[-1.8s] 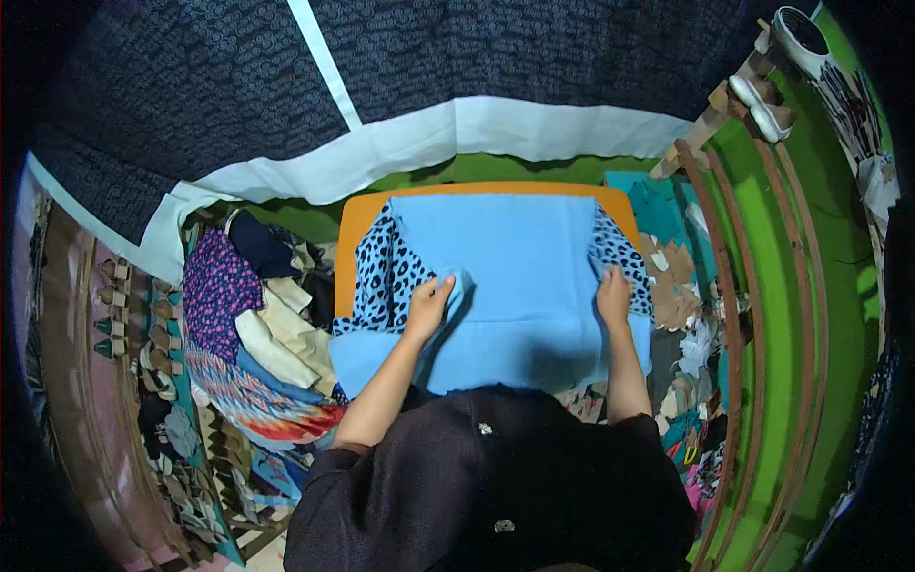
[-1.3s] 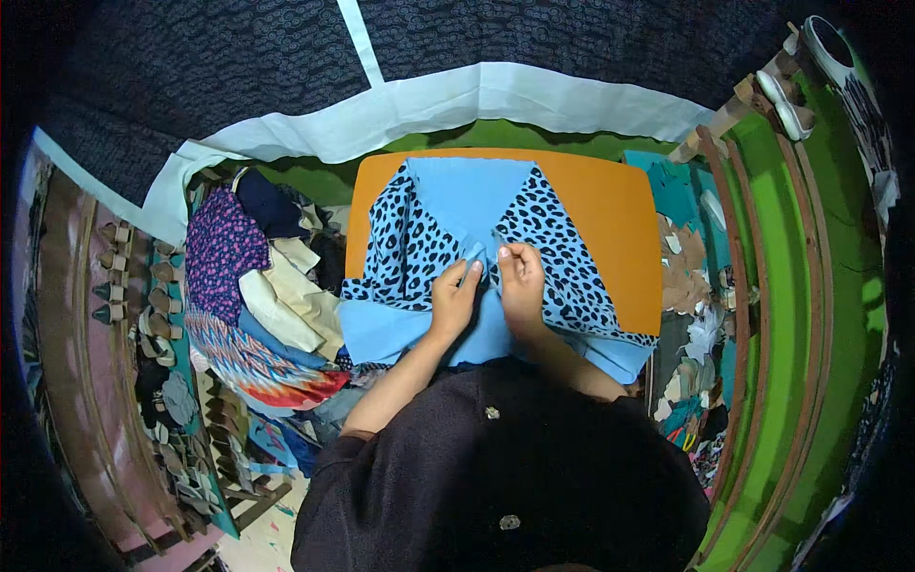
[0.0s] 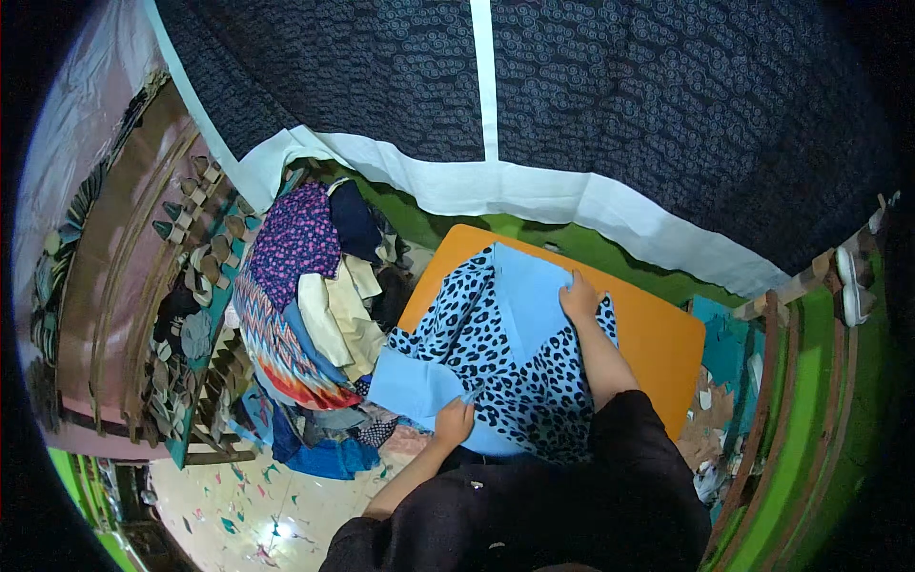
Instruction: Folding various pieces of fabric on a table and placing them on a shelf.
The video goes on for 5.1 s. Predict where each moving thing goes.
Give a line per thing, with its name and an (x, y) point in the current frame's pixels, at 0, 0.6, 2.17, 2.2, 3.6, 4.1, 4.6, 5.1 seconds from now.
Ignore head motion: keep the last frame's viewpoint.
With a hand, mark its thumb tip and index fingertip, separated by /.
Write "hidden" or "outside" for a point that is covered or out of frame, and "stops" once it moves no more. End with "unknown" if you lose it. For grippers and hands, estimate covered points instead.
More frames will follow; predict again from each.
blue leopard-print fabric: (500, 357) (491, 393) (347, 491) (345, 491) (424, 532) (420, 528) (511, 461) (577, 359)
left hand: (472, 406)/(468, 406) (454, 428)/(460, 420) (242, 413)/(244, 416) (242, 414)/(243, 415) (278, 360)/(291, 359) (285, 369)/(301, 369) (379, 270)/(373, 257) (436, 146)/(423, 133)
right hand: (566, 290)/(576, 275) (527, 389)/(533, 391) (453, 543)/(464, 547) (448, 543)/(458, 545) outside/(663, 560) (618, 562)/(651, 555) (710, 484)/(761, 480) (748, 341)/(802, 354)

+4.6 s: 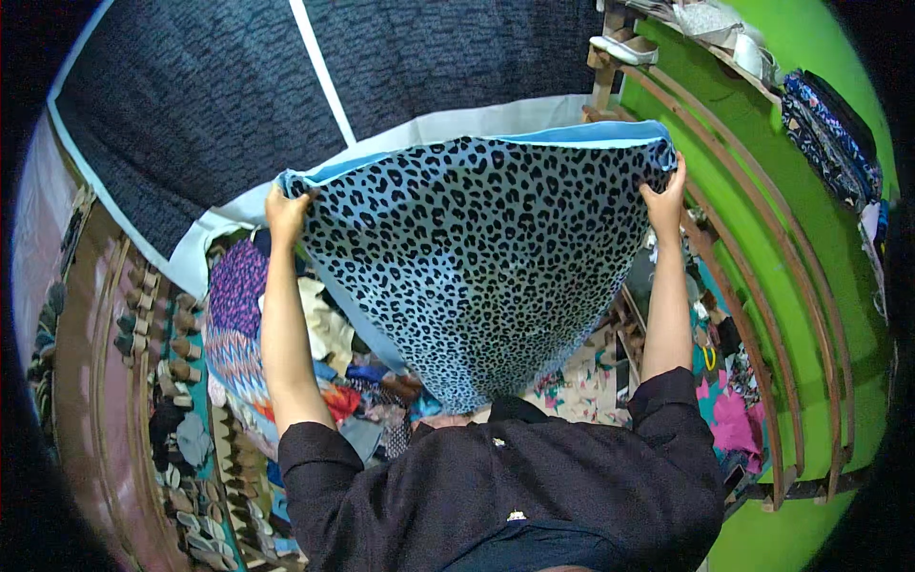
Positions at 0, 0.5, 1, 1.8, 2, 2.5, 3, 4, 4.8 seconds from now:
blue leopard-print fabric: (475, 257) (465, 191) (461, 206) (469, 235) (475, 239) (482, 247) (484, 251) (477, 251) (501, 241)
left hand: (310, 196)/(302, 189) (313, 115)/(302, 114) (340, 136)/(330, 141) (439, 295)/(427, 275) (437, 268)/(426, 250) (413, 242)/(402, 230) (381, 316)/(366, 323) (345, 283)/(345, 289) (390, 312)/(384, 308)
right hand: (640, 183)/(675, 152) (579, 103)/(624, 80) (542, 116)/(570, 89) (518, 263)/(526, 243) (516, 244)/(524, 224) (532, 210)/(539, 196) (613, 283)/(633, 276) (608, 300)/(614, 307) (495, 274)/(492, 269)

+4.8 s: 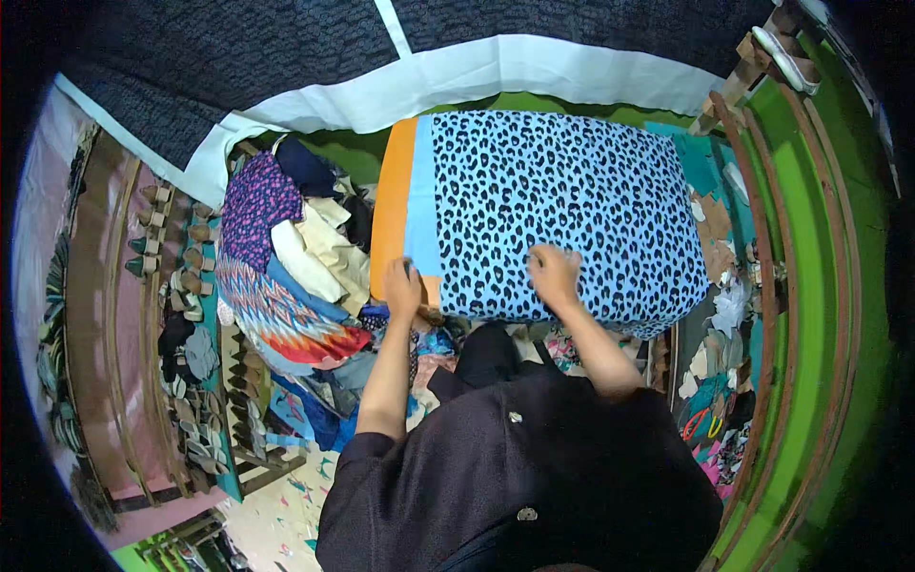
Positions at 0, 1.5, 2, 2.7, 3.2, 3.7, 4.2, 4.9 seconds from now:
blue leopard-print fabric: (558, 219) (529, 220) (532, 218) (537, 217) (537, 217) (537, 217) (536, 219) (539, 234)
left hand: (418, 269)/(413, 262) (409, 292)/(423, 280) (410, 270)/(406, 270) (415, 268)/(397, 254) (449, 274)/(440, 253) (413, 274)/(392, 256) (422, 292)/(384, 290) (393, 315)/(391, 320)
right hand: (542, 261)/(540, 253) (425, 304)/(433, 294) (451, 319)/(459, 297) (587, 311)/(602, 295) (608, 292)/(625, 277) (641, 297)/(661, 283) (652, 320)/(663, 311) (653, 326)/(657, 331)

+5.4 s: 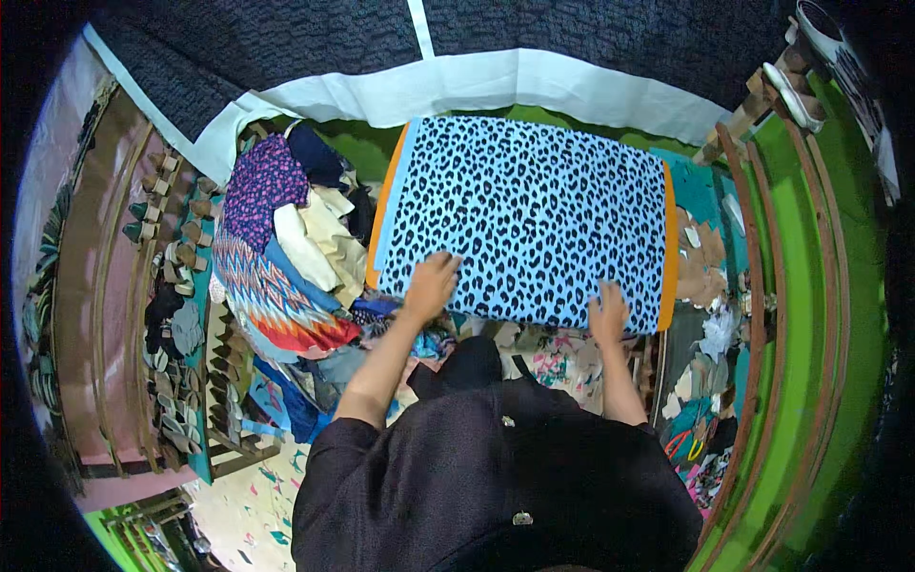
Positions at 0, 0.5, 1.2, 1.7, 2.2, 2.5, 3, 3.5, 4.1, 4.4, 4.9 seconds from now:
blue leopard-print fabric: (526, 222) (526, 222) (531, 224) (526, 225) (530, 223) (527, 221) (517, 231) (468, 316) (418, 436) (438, 424) (529, 182)
left hand: (451, 278)/(455, 262) (468, 228)/(456, 204) (411, 188)/(399, 198) (400, 196)/(396, 202) (402, 201)/(400, 201) (383, 194)/(370, 184) (327, 233)/(318, 223) (255, 313)/(255, 307) (203, 363)/(203, 348) (232, 380)/(222, 341) (163, 85)/(156, 91)
right hand: (594, 303)/(602, 287) (599, 268)/(615, 251) (661, 271)/(661, 281) (665, 274)/(665, 278) (664, 260)/(661, 261) (679, 256)/(672, 256) (706, 290)/(701, 292) (706, 379)/(704, 366) (711, 459)/(717, 438) (754, 433)/(762, 407) (878, 237)/(874, 228)

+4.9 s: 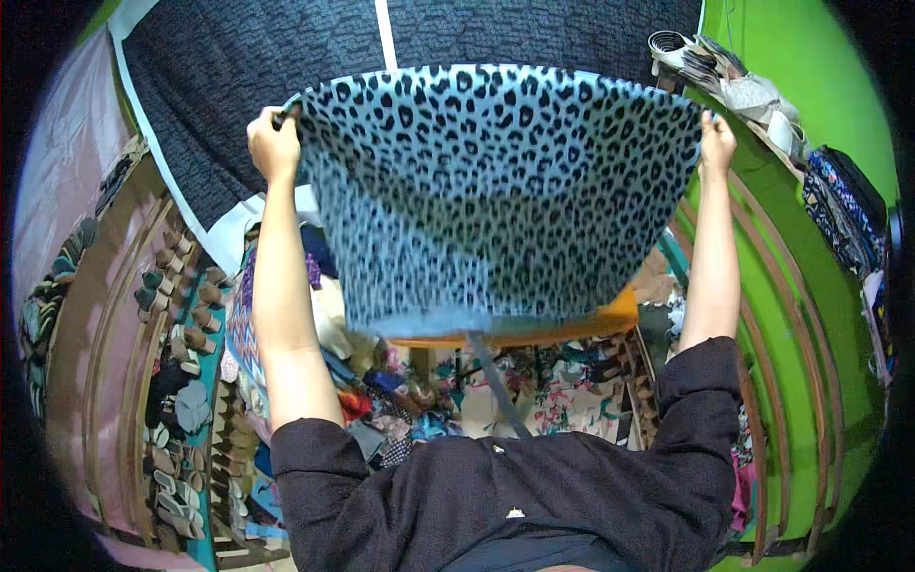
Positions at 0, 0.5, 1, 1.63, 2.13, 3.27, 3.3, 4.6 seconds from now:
blue leopard-print fabric: (493, 193) (504, 222) (507, 273) (502, 272) (502, 272) (494, 262) (490, 261) (528, 281)
left hand: (295, 115)/(282, 120) (363, 270)/(362, 259) (402, 348)/(398, 337) (508, 321)/(506, 302) (412, 323)/(398, 308) (520, 267)/(530, 231) (527, 265)/(543, 233) (488, 281)/(501, 272)
right hand: (700, 116)/(698, 117) (671, 247)/(669, 241) (626, 334)/(629, 335) (521, 319)/(519, 300) (595, 323)/(606, 310) (574, 281)/(562, 269) (575, 284)/(562, 271) (644, 269)/(636, 267)

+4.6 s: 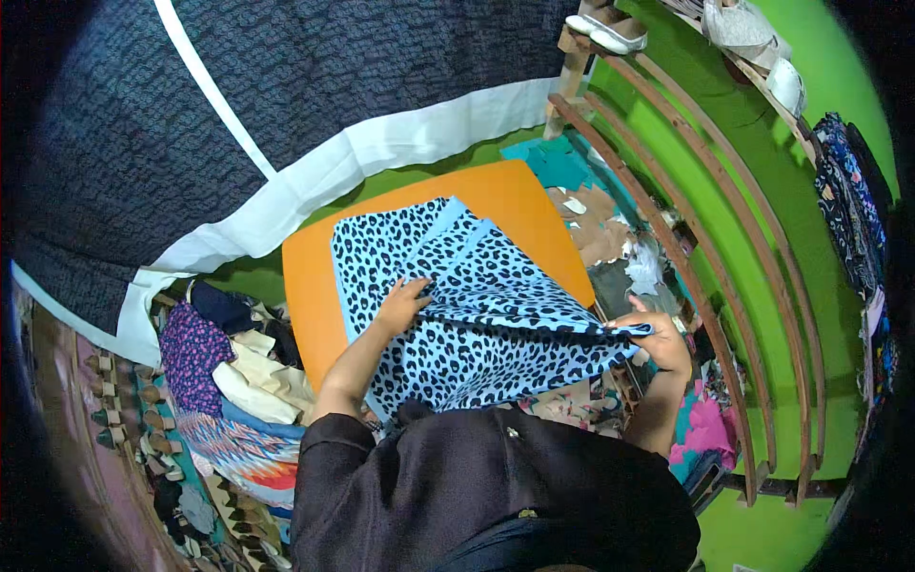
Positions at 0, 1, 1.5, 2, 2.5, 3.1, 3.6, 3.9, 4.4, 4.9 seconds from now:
blue leopard-print fabric: (465, 315) (459, 232) (405, 208) (386, 106) (430, 249) (432, 280) (434, 312) (421, 292) (422, 300) (415, 299)
left hand: (415, 313)/(429, 298) (301, 155)/(310, 136) (264, 108)/(265, 98) (209, 161)/(206, 138) (315, 344)/(322, 325) (288, 410)/(297, 384) (300, 383)/(307, 372) (296, 293)/(295, 294) (324, 260)/(319, 258) (293, 281)/(284, 279)
right hand: (625, 338)/(613, 332) (634, 146)/(634, 145) (524, 55)/(525, 66) (572, 76)/(571, 59) (574, 264)/(566, 247) (619, 274)/(615, 259) (598, 262)/(596, 251) (551, 193)/(554, 185) (509, 205)/(516, 203) (496, 196)/(504, 184)

